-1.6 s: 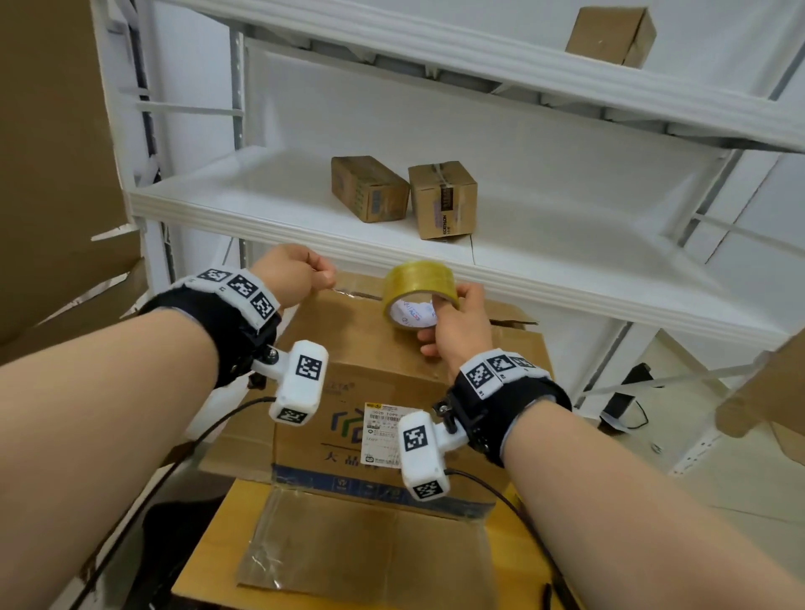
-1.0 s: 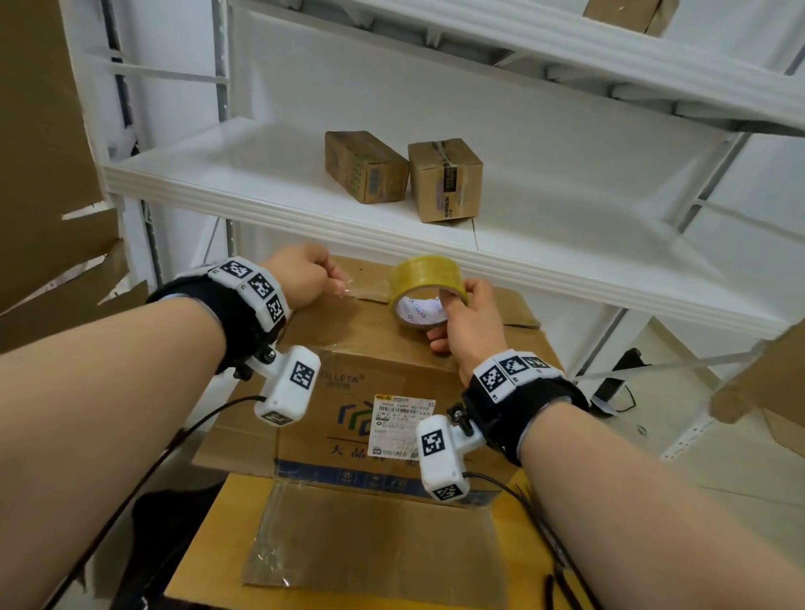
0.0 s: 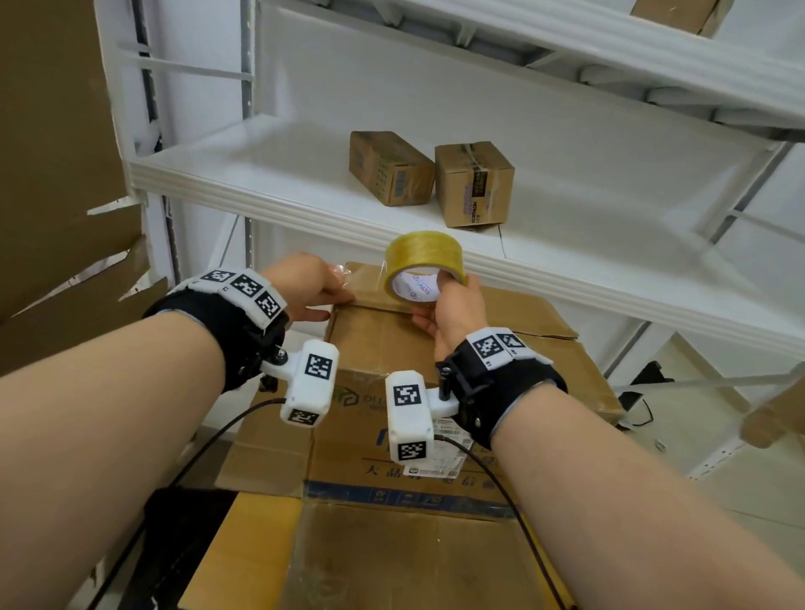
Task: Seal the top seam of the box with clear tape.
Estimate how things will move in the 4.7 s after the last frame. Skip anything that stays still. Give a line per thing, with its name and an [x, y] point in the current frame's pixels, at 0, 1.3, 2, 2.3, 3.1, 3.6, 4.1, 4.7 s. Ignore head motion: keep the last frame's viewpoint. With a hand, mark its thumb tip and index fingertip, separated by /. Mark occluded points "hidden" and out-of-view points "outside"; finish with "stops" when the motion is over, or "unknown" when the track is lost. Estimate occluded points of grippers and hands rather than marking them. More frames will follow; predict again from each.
roll of yellowish clear tape: [423, 268] [401, 270] [379, 280] [377, 282] [375, 284] [373, 283] [373, 282] [366, 278]
left hand: [339, 279]/[347, 279] [314, 277]/[323, 274] [302, 296]/[301, 299] [306, 306]/[306, 307] [326, 321]/[320, 331] [311, 343]/[312, 336] [347, 336]/[360, 293] [341, 332]/[347, 292]
right hand: [441, 275]/[442, 271] [416, 278]/[417, 270] [394, 282]/[399, 277] [388, 282]/[398, 281] [381, 278]/[399, 281] [382, 279]/[399, 284] [371, 271]/[395, 277] [369, 272]/[392, 267]

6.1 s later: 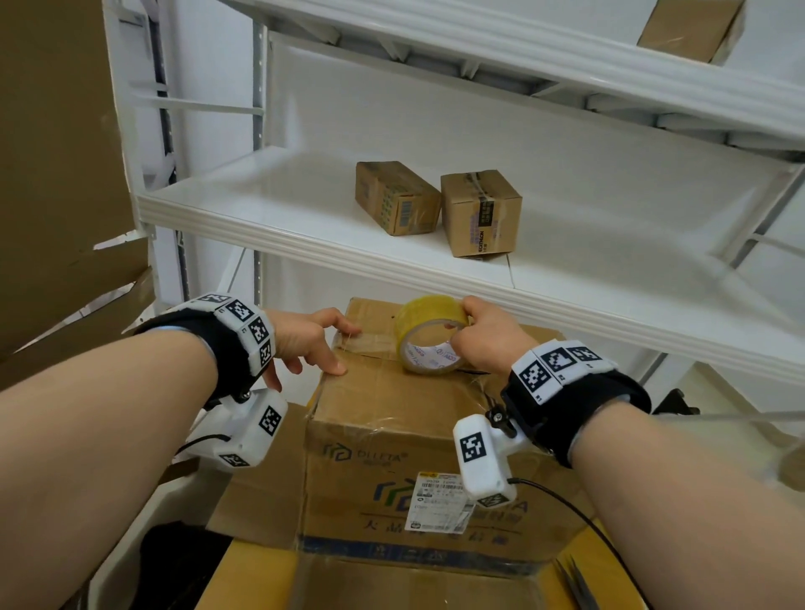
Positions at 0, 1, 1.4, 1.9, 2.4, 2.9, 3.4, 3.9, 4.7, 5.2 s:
roll of yellowish clear tape: [431, 335] [431, 330] [431, 330] [428, 332] [430, 328] [430, 332] [433, 334] [458, 337] [449, 339] [448, 335]
left hand: [343, 375]/[357, 338] [342, 330]/[356, 339] [354, 333]/[354, 338] [351, 338]/[356, 331] [372, 354]/[375, 322] [374, 362]/[378, 321] [383, 375]/[377, 325] [383, 376]/[384, 323] [382, 381]/[373, 349] [400, 386]/[398, 344]
right hand: [462, 336]/[450, 324] [463, 331]/[449, 315] [460, 330]/[448, 316] [457, 331]/[446, 312] [451, 336]/[449, 323] [430, 354]/[448, 331] [444, 359]/[453, 330] [477, 353]/[469, 322] [473, 353]/[473, 325] [458, 356]/[470, 328]

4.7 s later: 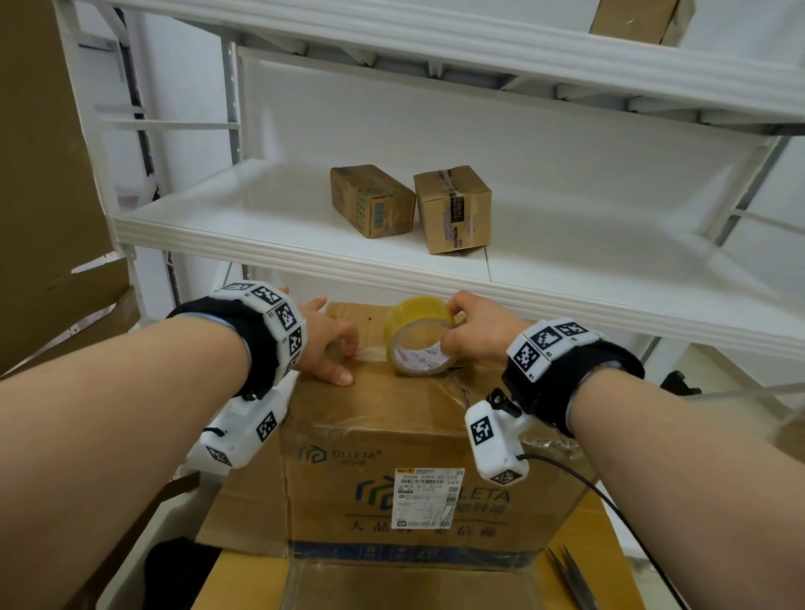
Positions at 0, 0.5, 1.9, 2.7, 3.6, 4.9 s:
roll of yellowish clear tape: [420, 336] [418, 331] [423, 330] [449, 329] [439, 333] [473, 331]
left hand: [354, 382]/[347, 351] [371, 385]/[369, 344] [404, 411]/[380, 338] [408, 415]/[387, 334] [443, 423]/[404, 362] [443, 423]/[414, 338]
right hand: [444, 348]/[443, 320] [429, 352]/[440, 323] [436, 355]/[443, 312] [475, 344]/[467, 310] [453, 350]/[458, 324] [493, 342]/[493, 327]

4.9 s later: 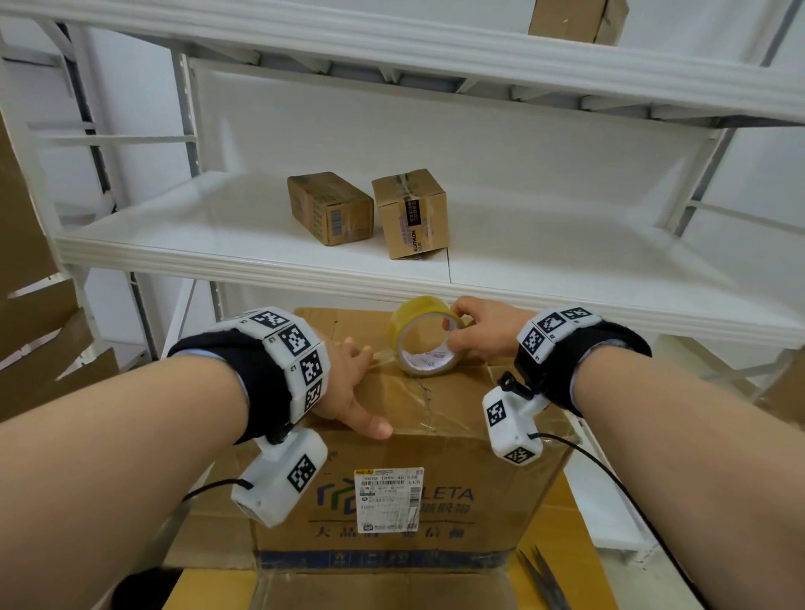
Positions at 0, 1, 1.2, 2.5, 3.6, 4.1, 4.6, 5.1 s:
roll of yellowish clear tape: [425, 336] [435, 340] [441, 341] [434, 347] [466, 348] [464, 347] [443, 354] [477, 358]
left hand: [389, 433]/[365, 347] [422, 456]/[384, 361] [420, 458]/[385, 360] [434, 431]/[388, 357] [442, 421]/[402, 348] [458, 424]/[409, 348] [447, 419]/[405, 364] [449, 417]/[403, 359]
right hand: [445, 346]/[445, 330] [459, 352]/[456, 330] [468, 352]/[460, 325] [448, 370]/[458, 342] [495, 366]/[491, 350] [482, 371]/[484, 352] [461, 383]/[464, 361] [507, 377]/[506, 357]

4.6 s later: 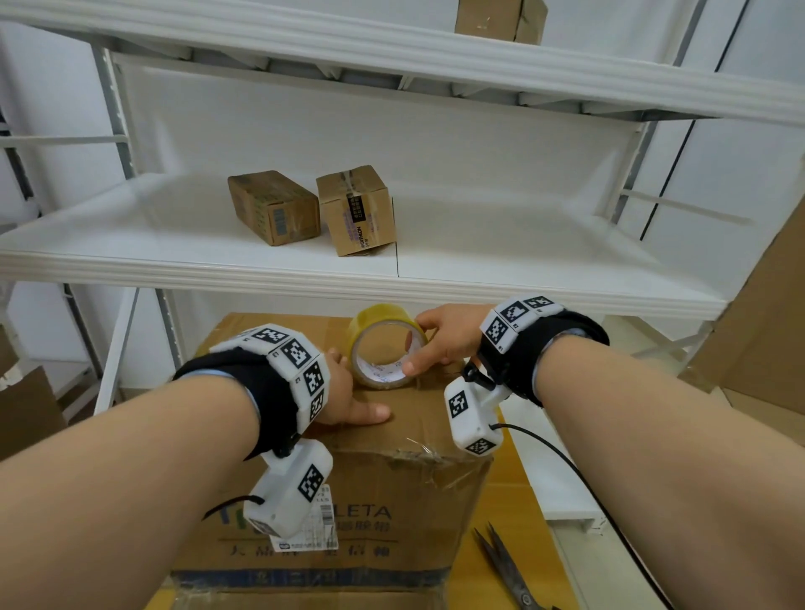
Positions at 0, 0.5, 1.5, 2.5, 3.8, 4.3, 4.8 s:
roll of yellowish clear tape: [384, 346] [417, 347] [422, 347] [435, 344] stops
left hand: [389, 408]/[350, 359] [391, 406]/[348, 354] [432, 431]/[373, 362] [439, 421]/[402, 352] [431, 466]/[374, 371] [432, 463]/[375, 373] [467, 437]/[396, 362]
right hand: [401, 372]/[406, 351] [444, 363]/[446, 345] [442, 362]/[446, 344] [453, 363]/[449, 348] [468, 365]/[459, 344] [470, 366]/[463, 341] [449, 381]/[449, 359]

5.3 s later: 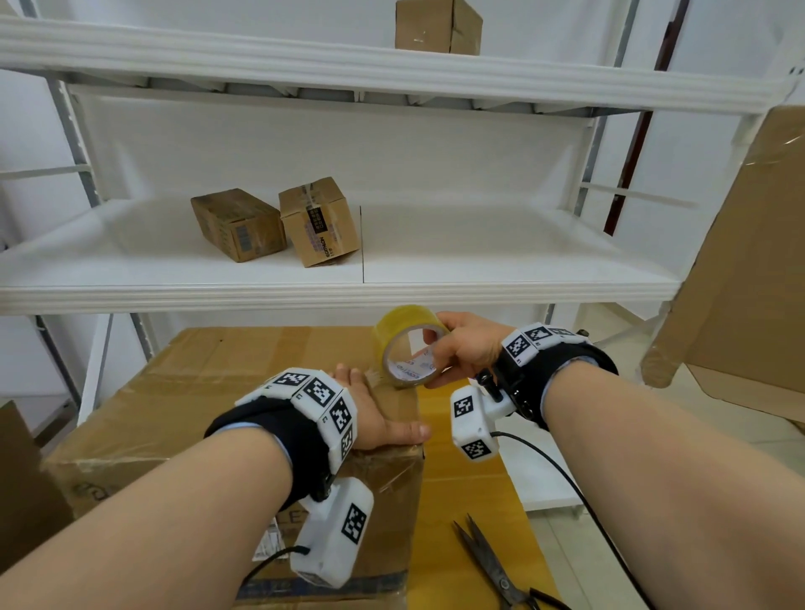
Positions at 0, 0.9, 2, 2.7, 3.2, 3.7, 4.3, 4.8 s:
roll of yellowish clear tape: [410, 345] [405, 346] [446, 358] [454, 394] [452, 410] [438, 426] [435, 427] [431, 430]
left hand: [425, 431]/[354, 369] [442, 437]/[375, 363] [436, 440]/[402, 356] [429, 450]/[425, 364] [430, 450]/[420, 391] [415, 443]/[402, 390] [410, 422]/[413, 388] [403, 422]/[399, 416]
right hand: [435, 364]/[427, 346] [413, 370]/[413, 349] [465, 380]/[457, 362] [463, 422]/[459, 403] [459, 432]/[457, 406] [423, 395]/[425, 414] [419, 391]/[431, 411] [417, 392]/[431, 407]

